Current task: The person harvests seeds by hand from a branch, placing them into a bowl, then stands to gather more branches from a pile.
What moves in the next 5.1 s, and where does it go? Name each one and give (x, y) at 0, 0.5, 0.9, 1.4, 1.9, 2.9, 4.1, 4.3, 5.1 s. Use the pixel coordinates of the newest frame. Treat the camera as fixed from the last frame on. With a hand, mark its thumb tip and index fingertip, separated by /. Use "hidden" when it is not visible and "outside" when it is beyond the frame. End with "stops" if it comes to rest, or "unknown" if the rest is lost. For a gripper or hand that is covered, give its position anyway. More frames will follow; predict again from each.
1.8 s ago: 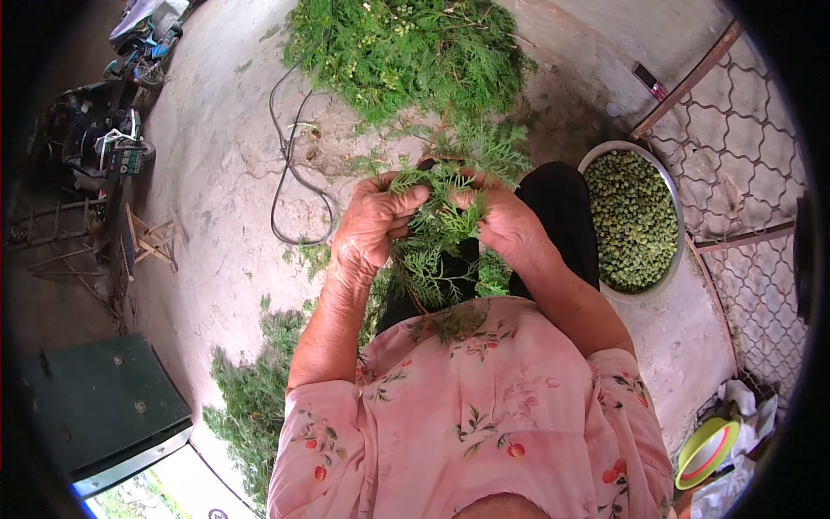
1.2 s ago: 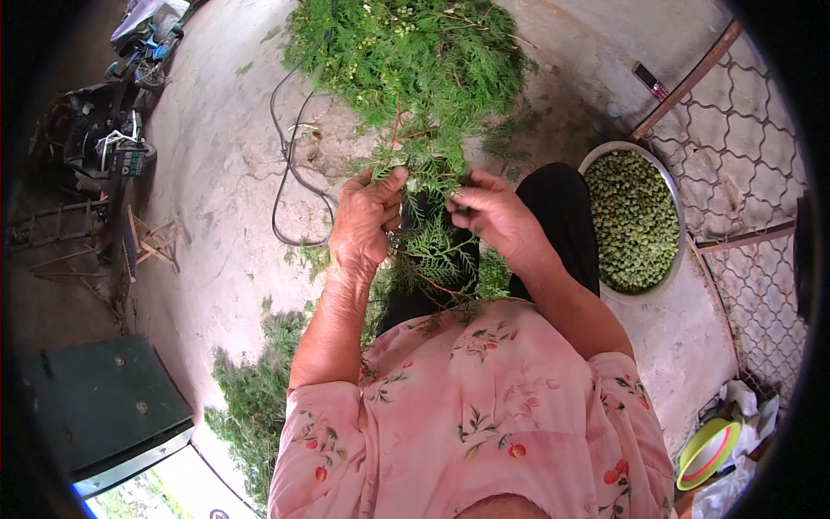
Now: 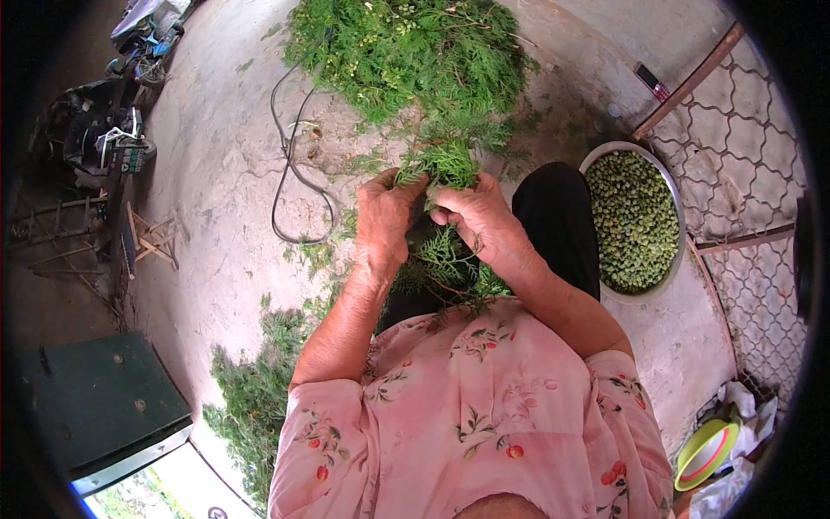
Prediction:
green cypress branch: (434, 201) (427, 204) (417, 201) (425, 207) (410, 201) (424, 201) (429, 228) (430, 229) (424, 224)
left hand: (423, 173)/(425, 180) (406, 171)/(392, 189) (391, 169)/(377, 185) (403, 178)/(400, 179) (387, 174)/(380, 166) (418, 151)/(414, 144) (440, 165)/(444, 168) (442, 169)/(448, 172) (422, 156)/(429, 166)
right hand: (433, 187)/(434, 179) (448, 198)/(444, 192) (445, 192)/(443, 181) (439, 211)/(433, 212) (612, 215)/(604, 206) (656, 273)/(667, 271) (455, 178)/(458, 142) (457, 183)/(458, 152) (494, 154)/(485, 156)

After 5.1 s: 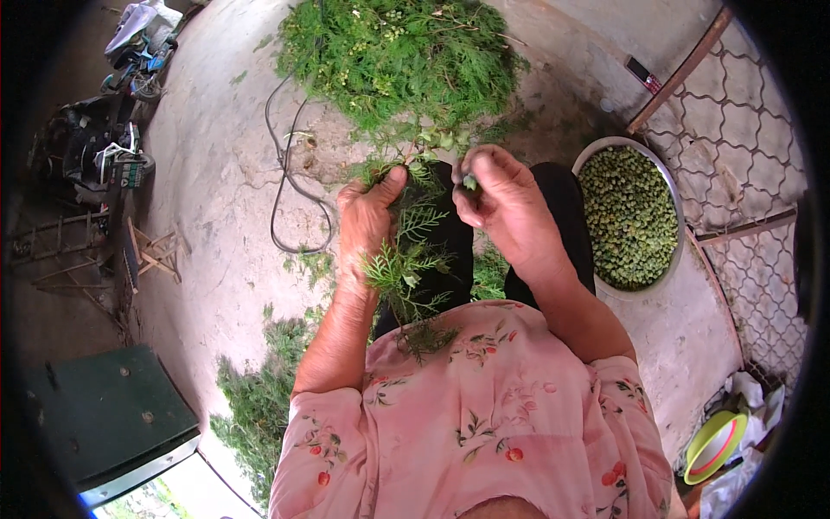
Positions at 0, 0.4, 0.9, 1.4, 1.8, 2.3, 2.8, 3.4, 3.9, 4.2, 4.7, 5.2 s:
green cypress branch: (410, 234) (424, 241) (411, 234) (411, 232) (396, 229) (401, 232) (417, 220) (418, 227) (404, 231) (405, 230) (402, 225) (429, 213)
handful of green cypress seeds: (469, 183) (468, 193) (466, 205) (468, 216) (470, 226) (459, 208) (449, 192) (466, 190) (478, 189) (516, 200) (571, 219) (648, 274)
left hand: (404, 167)/(413, 176) (415, 178)/(419, 173) (410, 172)/(419, 177) (407, 172)/(412, 180) (388, 152)/(394, 165) (395, 157)/(401, 168) (431, 199)/(429, 190) (431, 197)/(429, 183) (416, 197)/(413, 177) (404, 201)/(402, 184) (405, 187)/(394, 167) (428, 173)/(419, 154)
right hand: (474, 161)/(466, 163) (429, 176)/(436, 175) (457, 176)/(448, 172) (474, 166)/(474, 173) (454, 200)/(446, 197) (421, 221)/(420, 228) (446, 180)/(443, 191) (455, 175)/(450, 183) (480, 163)/(473, 165) (431, 199)/(427, 195) (577, 195)/(564, 194) (669, 275)/(656, 265)

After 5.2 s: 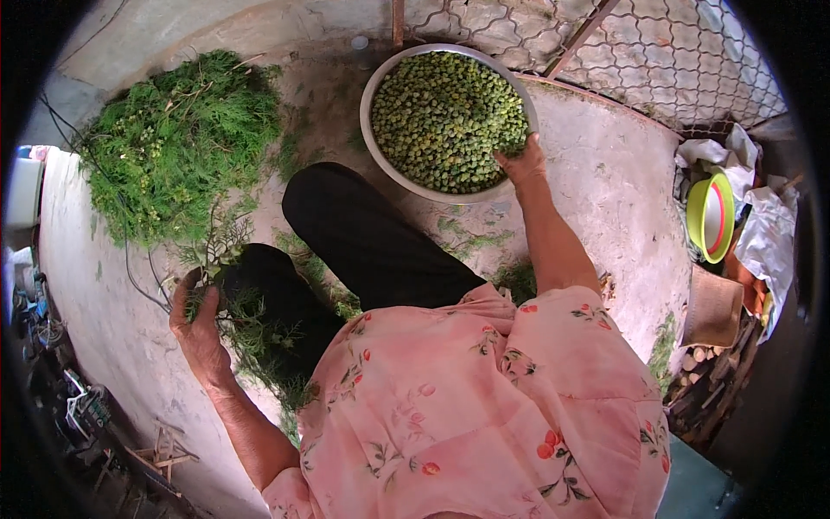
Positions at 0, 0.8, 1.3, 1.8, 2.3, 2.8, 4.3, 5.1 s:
green cypress branch: (240, 311) (232, 340) (240, 356) (249, 343) (251, 338) (237, 348) stops
handful of green cypress seeds: hidden hidden hidden (204, 292) (217, 291) (231, 289) (228, 265) (220, 275)
left hand: (209, 289)/(198, 274) (182, 302)/(182, 320) (211, 306)/(216, 311) (224, 303)/(236, 318) (228, 303)/(230, 306) (207, 305)/(205, 297) (197, 314)/(202, 319) (187, 307)/(197, 305)
right hand: (533, 134)/(515, 135) (347, 136)/(339, 134) (202, 319)/(185, 299) (200, 291)/(200, 288) (201, 265)/(201, 266) (229, 309)/(212, 288) (214, 244)/(211, 244) (217, 264)/(214, 267)

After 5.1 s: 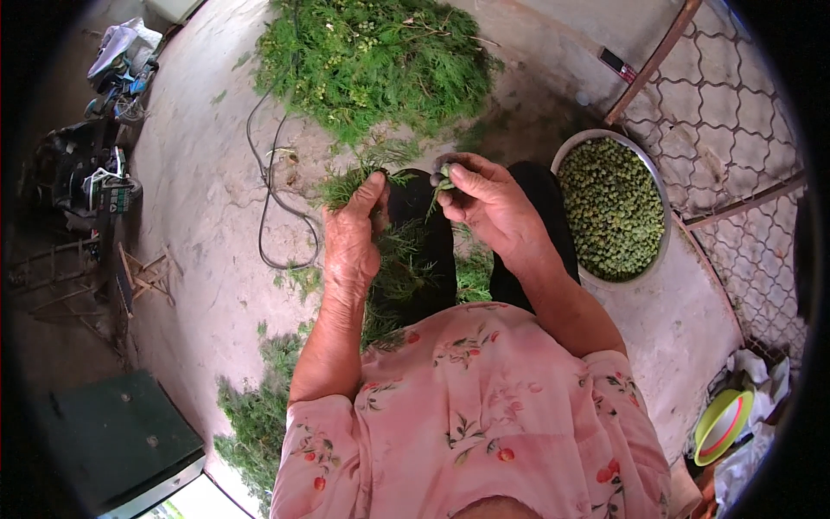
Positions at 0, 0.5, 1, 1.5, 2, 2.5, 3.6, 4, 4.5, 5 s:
green cypress branch: (386, 247) (418, 241) (376, 229) (287, 224) (293, 319) hidden hidden hidden hidden hidden
black electrical cable: (270, 188) (270, 188) (270, 188) (270, 188) (270, 188) (270, 188) (257, 177) (209, 170) (126, 161) (235, 175)
handful of green cypress seeds: (445, 179) (573, 204) (625, 219) hidden hidden hidden hidden hidden hidden hidden
left hand: (379, 175)/(384, 183) (431, 200)/(427, 191) (365, 203)/(359, 179) (247, 190)/(253, 199) (301, 309)/(300, 304) (416, 398)/(414, 397) (330, 248)/(319, 248) (215, 249)/(217, 244) (163, 348)/(166, 340) (203, 398)/(209, 404)
right hand: (454, 169)/(442, 169) (445, 175)/(438, 168) (618, 210)/(626, 203) (647, 229)/(656, 229) (564, 114)/(561, 109) (361, 126)/(357, 123) (431, 157)/(422, 151) (364, 165)/(363, 164) (288, 155)/(314, 170) (299, 146)/(300, 169)

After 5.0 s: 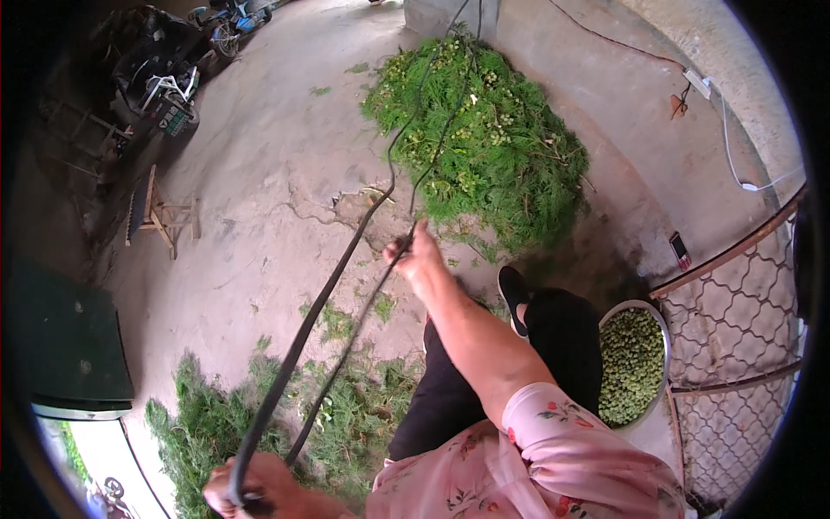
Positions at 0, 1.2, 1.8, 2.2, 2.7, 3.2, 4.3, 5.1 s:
black electrical cable: (383, 234) (384, 220) (357, 272) (419, 289) outside (387, 35) stops
left hand: (259, 458)/(263, 464) (252, 358)/(245, 340) (353, 335)/(352, 331) (369, 331)/(364, 328) (396, 5)/outside (420, 285)/(420, 270) (382, 435)/(379, 430) (423, 465)/(420, 462)
right hand: (417, 216)/(400, 234) (374, 249)/(381, 248) (417, 340)/(414, 327) (457, 300)/(454, 292) (489, 290)/(485, 283) (486, 292)/(483, 284) (576, 272)/(574, 262) (599, 262)/(601, 253)

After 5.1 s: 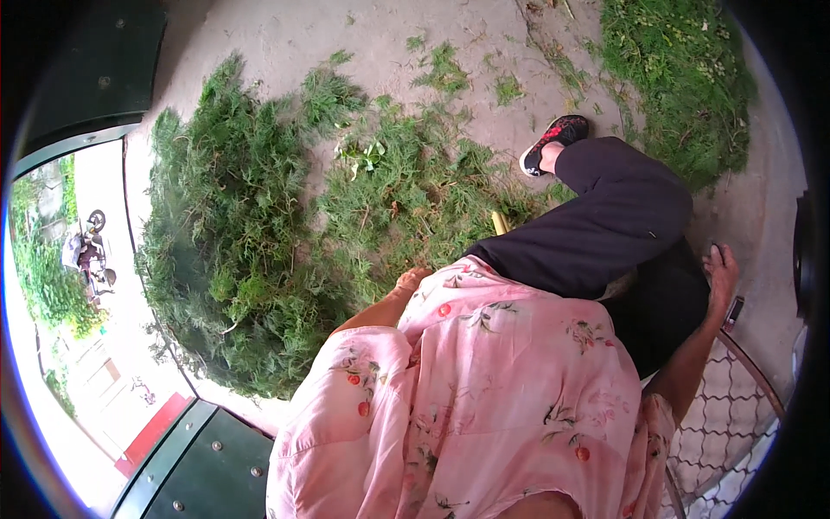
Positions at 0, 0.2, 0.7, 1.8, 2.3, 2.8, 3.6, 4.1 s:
left hand: (426, 276)/(425, 270) (427, 272)/(424, 268) (416, 239)/(412, 237) (472, 161)/(475, 159) (595, 90)/(594, 63) (712, 263)/(717, 254) (709, 210)/(718, 205) (722, 173)/(725, 164)
right hand: (715, 246)/(716, 241) (718, 252)/(718, 248) (734, 267)/(734, 261) (715, 307)/(718, 300) (714, 341)/(715, 334) (720, 274)/(720, 272) (697, 104)/(695, 102) (698, 59)/(698, 61)

